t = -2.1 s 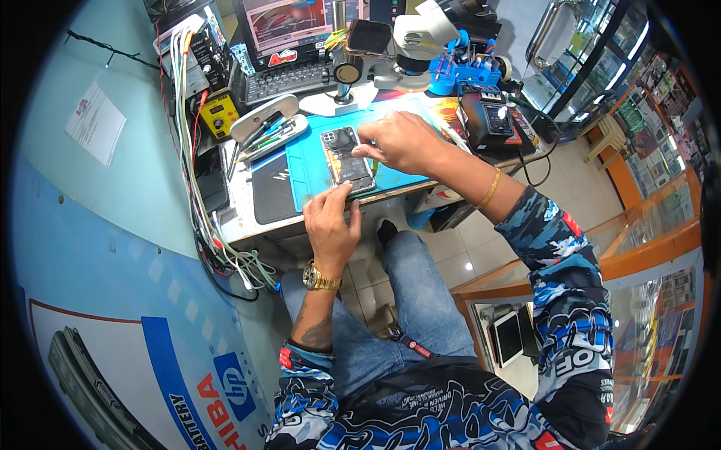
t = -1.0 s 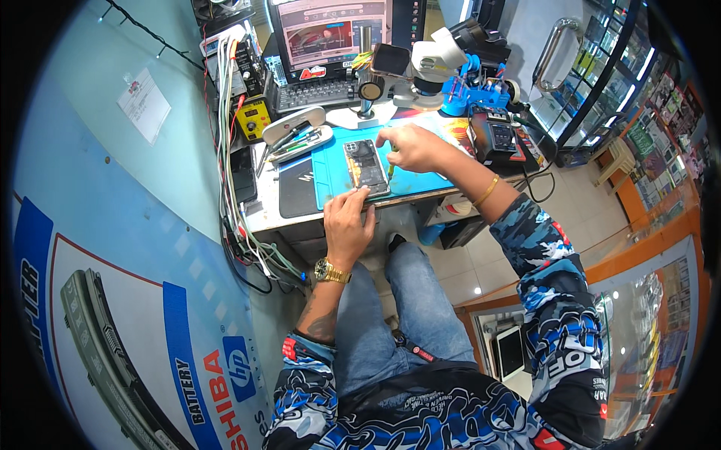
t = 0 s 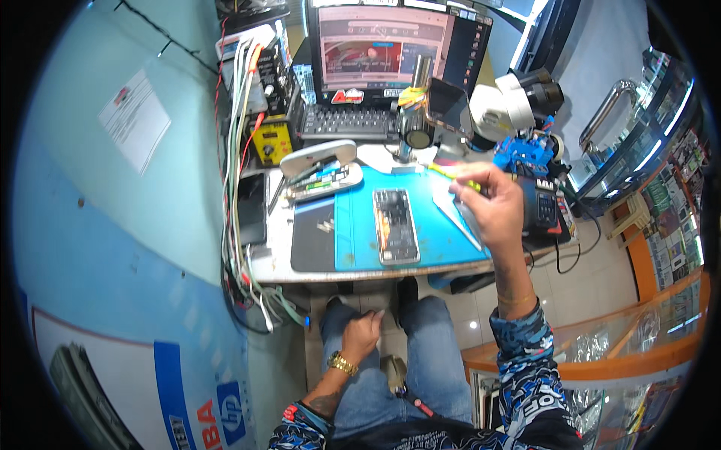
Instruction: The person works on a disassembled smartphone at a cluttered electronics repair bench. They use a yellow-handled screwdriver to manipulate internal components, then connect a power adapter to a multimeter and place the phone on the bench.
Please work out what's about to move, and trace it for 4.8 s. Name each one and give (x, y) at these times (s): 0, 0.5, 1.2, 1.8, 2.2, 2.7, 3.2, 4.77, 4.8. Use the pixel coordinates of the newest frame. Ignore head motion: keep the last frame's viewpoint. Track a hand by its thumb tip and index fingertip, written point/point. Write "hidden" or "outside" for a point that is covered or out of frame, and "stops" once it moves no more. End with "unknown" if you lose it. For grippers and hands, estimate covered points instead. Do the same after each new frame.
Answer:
yellow-handled screwdriver tool: (448, 174) (385, 195) (323, 169) stops
dark phone back cover: (475, 219) (475, 219) (475, 219) (468, 211) (479, 214) (433, 304) (409, 307) (327, 255) (327, 255)
left hand: (379, 316)/(377, 318) (366, 302)/(359, 306) (374, 326)/(374, 320) (374, 327)/(373, 321) (372, 334)/(374, 328) (390, 284)/(394, 279) (357, 289)/(364, 294) (336, 283)/(339, 281) (334, 283)/(338, 282)
right hand: (452, 188)/(456, 179) (393, 200)/(393, 193) (356, 168)/(354, 164) (463, 231)/(478, 206) (483, 201)/(489, 200) (436, 285)/(435, 285) (428, 285)/(423, 283) (402, 332)/(390, 324) (402, 334)/(390, 326)

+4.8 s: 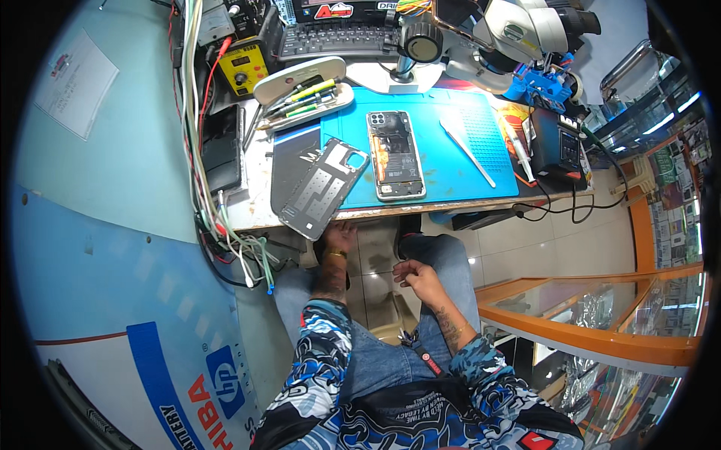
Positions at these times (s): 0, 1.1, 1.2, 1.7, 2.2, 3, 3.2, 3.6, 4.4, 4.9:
black soldering station: (555, 144) (555, 144) (555, 144) (555, 145) (542, 151) (624, 159) (640, 172) hidden hidden hidden
black power plug with white adapter: hidden hidden hidden (573, 178) (605, 229) (675, 309) hidden hidden hidden hidden
left hand: (333, 219)/(338, 217) (445, 300)/(449, 290) (464, 284)/(467, 269) (567, 182)/(533, 125) (558, 170)/(516, 130) (627, 152)/(603, 112) (648, 136)/(622, 68) unknown
right hand: (406, 279)/(394, 269) (593, 166)/(591, 165) (581, 167)/(580, 166) (574, 183)/(575, 183) (604, 235)/(610, 237) (666, 331)/(675, 333) unknown

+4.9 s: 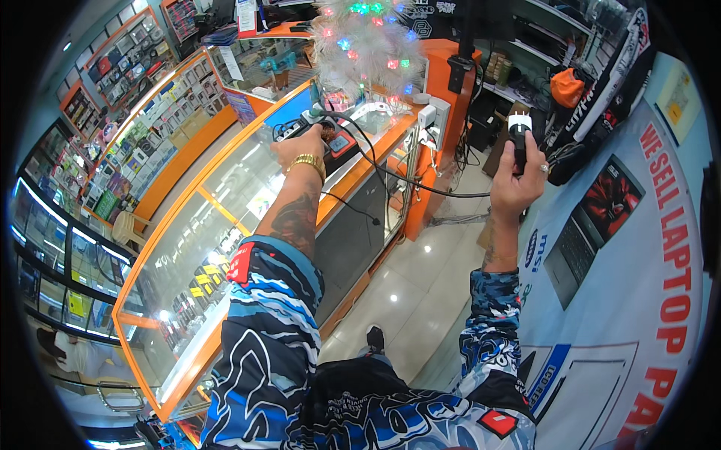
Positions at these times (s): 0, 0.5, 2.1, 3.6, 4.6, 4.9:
black power plug with white adapter: (519, 132) (512, 113) hidden hidden hidden hidden
left hand: (322, 130)/(278, 149) (324, 140)/(283, 157) (362, 172)/(317, 123) (358, 402)/(355, 404) (360, 430)/(365, 425) outside
right hand: (509, 144)/(526, 133) (503, 118)/(512, 107) (407, 217)/(406, 215) outside outside outside

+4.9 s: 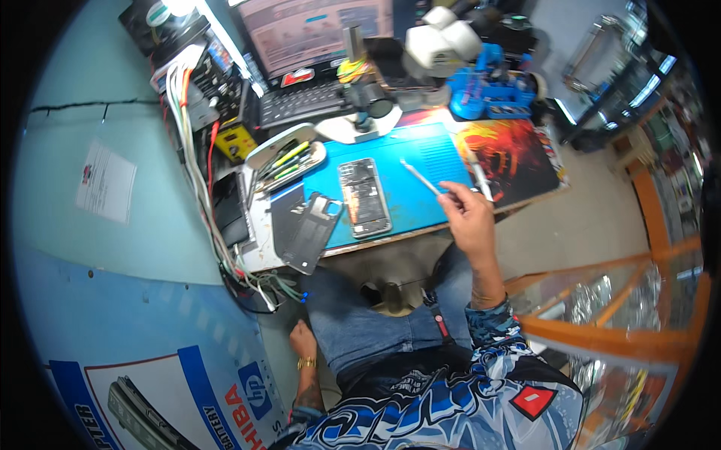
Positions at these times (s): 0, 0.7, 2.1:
left hand: (305, 321)/(308, 325) (322, 256)/(319, 244) (341, 261)/(339, 258)
right hand: (442, 197)/(445, 184) (490, 226)/(487, 224) (407, 273)/(409, 263)

